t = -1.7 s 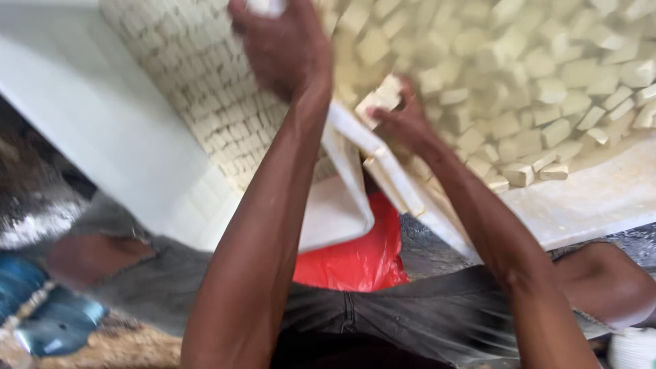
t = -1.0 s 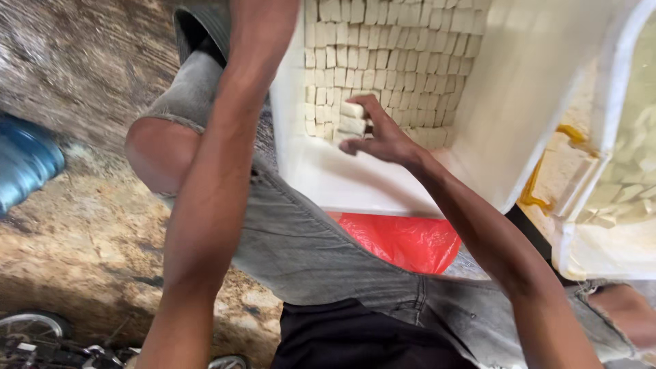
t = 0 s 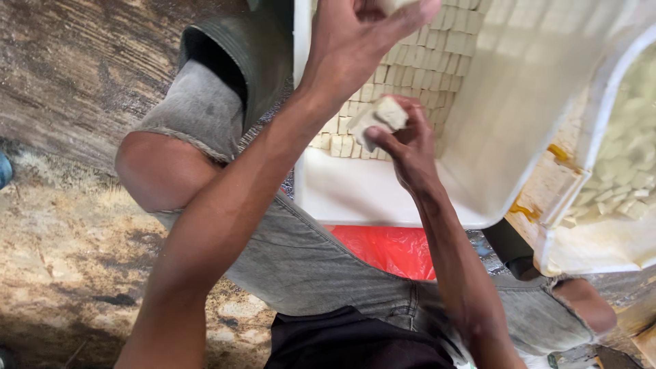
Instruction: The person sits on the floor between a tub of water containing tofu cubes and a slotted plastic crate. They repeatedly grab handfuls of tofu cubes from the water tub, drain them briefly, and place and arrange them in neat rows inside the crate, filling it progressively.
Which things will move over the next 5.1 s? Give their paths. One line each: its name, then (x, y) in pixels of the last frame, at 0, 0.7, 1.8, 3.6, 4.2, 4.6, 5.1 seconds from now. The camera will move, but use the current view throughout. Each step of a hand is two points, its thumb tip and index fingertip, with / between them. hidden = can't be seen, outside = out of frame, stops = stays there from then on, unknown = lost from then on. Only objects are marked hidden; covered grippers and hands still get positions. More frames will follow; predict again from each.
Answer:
handful of white tofu cubes: (376, 121) hidden (326, 135) hidden hidden hidden hidden
handful of white tofu cubes: hidden hidden hidden hidden hidden (554, 174) (556, 150)
left hand: (424, 17)/(402, 27) (455, 2)/(433, 19) (461, 30)/(428, 32) (456, 33)/(446, 28) (551, 8)/outside (541, 2)/outside (549, 10)/outside
right hand: (364, 132)/(379, 100) (309, 153)/(306, 132) (311, 133)/(315, 115) (539, 163)/(554, 151) (557, 177)/(573, 170) (545, 172)/(566, 158) (535, 147)/(571, 132)

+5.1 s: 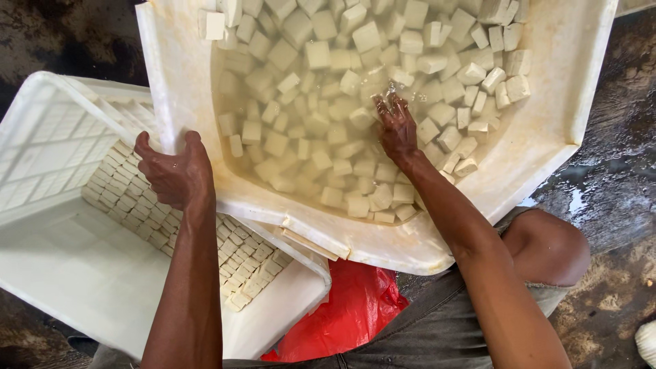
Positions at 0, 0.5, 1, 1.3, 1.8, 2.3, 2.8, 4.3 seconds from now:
handful of white tofu cubes: (387, 105) (374, 112) (356, 109) (323, 119) (313, 119) (285, 128) (280, 137) (286, 217)
left hand: (192, 138)/(143, 137) (196, 136)/(146, 134) (198, 134)/(147, 133) (199, 132)/(147, 131) (201, 129)/(150, 130) (207, 124)/(154, 125) (214, 118)/(161, 119) (290, 222)/(279, 210)
right hand: (375, 118)/(373, 89) (369, 126)/(367, 96) (349, 125)/(352, 85) (319, 131)/(301, 109) (303, 132)/(319, 100) (275, 144)/(286, 110) (281, 139)/(283, 118) (309, 215)/(282, 211)

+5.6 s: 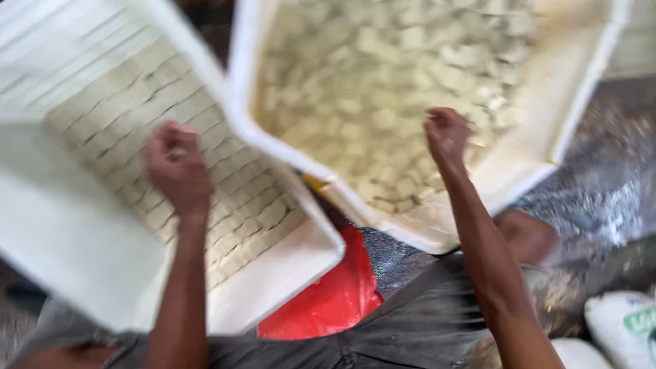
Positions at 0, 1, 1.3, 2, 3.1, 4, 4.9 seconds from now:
handful of white tofu cubes: hidden hidden (363, 52) (355, 14) (346, 11) (226, 218) (250, 227)
left hand: (193, 132)/(178, 127) (233, 75)/(192, 69) (238, 74)/(198, 68) (244, 70)/(200, 61) (246, 69)/(202, 56) (221, 223)/(216, 204) (255, 231)/(236, 220)
right hand: (422, 115)/(421, 105) (375, 40)/(386, 6) (360, 62)/(355, 28) (340, 19)/(365, 0) (336, 35)/outside (258, 227)/(229, 223) (270, 226)/(249, 216)

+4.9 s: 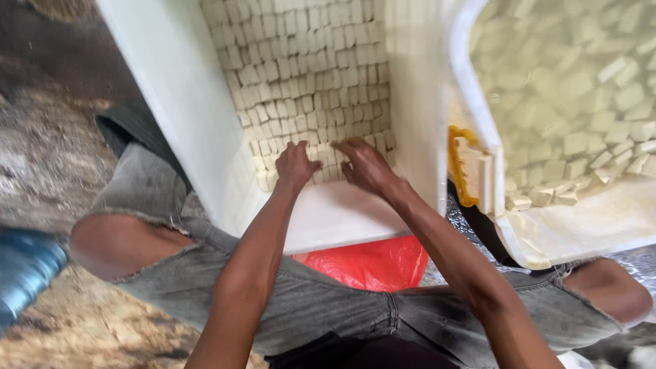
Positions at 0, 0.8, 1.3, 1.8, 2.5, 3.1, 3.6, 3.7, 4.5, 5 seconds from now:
handful of white tofu cubes: hidden hidden (463, 151) (447, 123) (421, 77) (418, 90) (401, 95) (403, 94) (426, 44) (424, 33)
left hand: (322, 161)/(308, 140) outside outside outside outside outside outside outside outside outside
right hand: (349, 166)/(335, 146) (459, 155)/(460, 145) (463, 156)/(465, 135) (441, 141)/(442, 120) (421, 104)/(410, 75) (410, 112)/(411, 77) (400, 119)/(388, 87) (399, 117)/(389, 83) (402, 64)/(427, 17) (401, 55)/outside

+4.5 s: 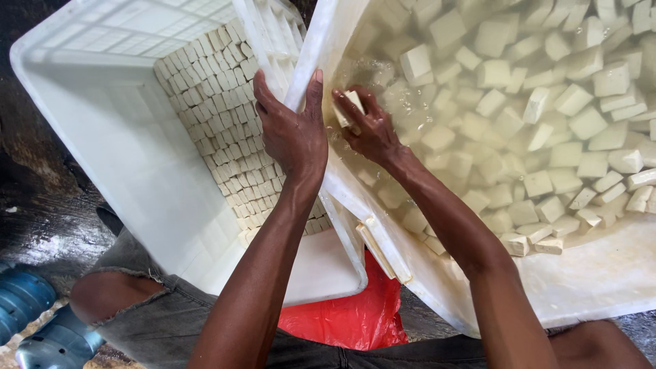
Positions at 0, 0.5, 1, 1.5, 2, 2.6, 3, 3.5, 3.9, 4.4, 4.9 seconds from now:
handful of white tofu cubes: (348, 108) (349, 98) (381, 109) (266, 207) (275, 213) (280, 220) hidden hidden hidden hidden hidden
left hand: (320, 77)/(257, 73) (324, 75)/(259, 71) (337, 70)/(272, 67) (228, 168)/(235, 156) (257, 201)/(264, 204) (278, 227)/(273, 208) (282, 233)/(283, 207) (225, 198)/(222, 172) (189, 169)/(181, 146) (204, 156)/(191, 134) (197, 153)/(178, 132)
right hand: (337, 126)/(335, 90) (340, 117)/(351, 68) (374, 129)/(395, 81) (267, 236)/(261, 184) (289, 222)/(278, 217) (288, 222)/(274, 209) (330, 239)/(320, 215) (459, 123)/(461, 110) (485, 145)/(502, 111) (250, 218)/(245, 197) (246, 210)/(246, 198)

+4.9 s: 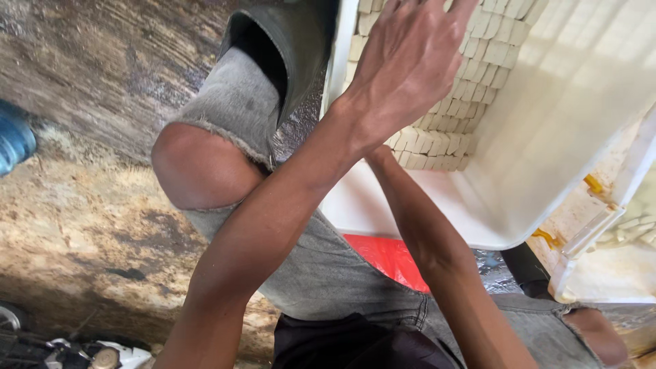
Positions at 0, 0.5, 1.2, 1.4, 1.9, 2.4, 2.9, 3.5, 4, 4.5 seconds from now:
handful of white tofu cubes: hidden hidden hidden hidden (555, 226) (506, 209) (523, 221) (533, 166) (543, 110) (557, 133)
left hand: (448, 40)/outside (428, 47)/(428, 24) (599, 29)/outside (551, 5)/outside (579, 7)/outside (596, 21)/outside (623, 42)/outside (646, 55)/outside outside outside
right hand: (333, 114)/(329, 96) (372, 141)/(379, 121) (494, 202)/(519, 192) (483, 199)/(502, 186) (548, 226)/(557, 213) (503, 205)/(515, 209) (522, 218)/(531, 219) (520, 152)/(560, 144) (506, 133)/(542, 100) (535, 136)/(584, 109)

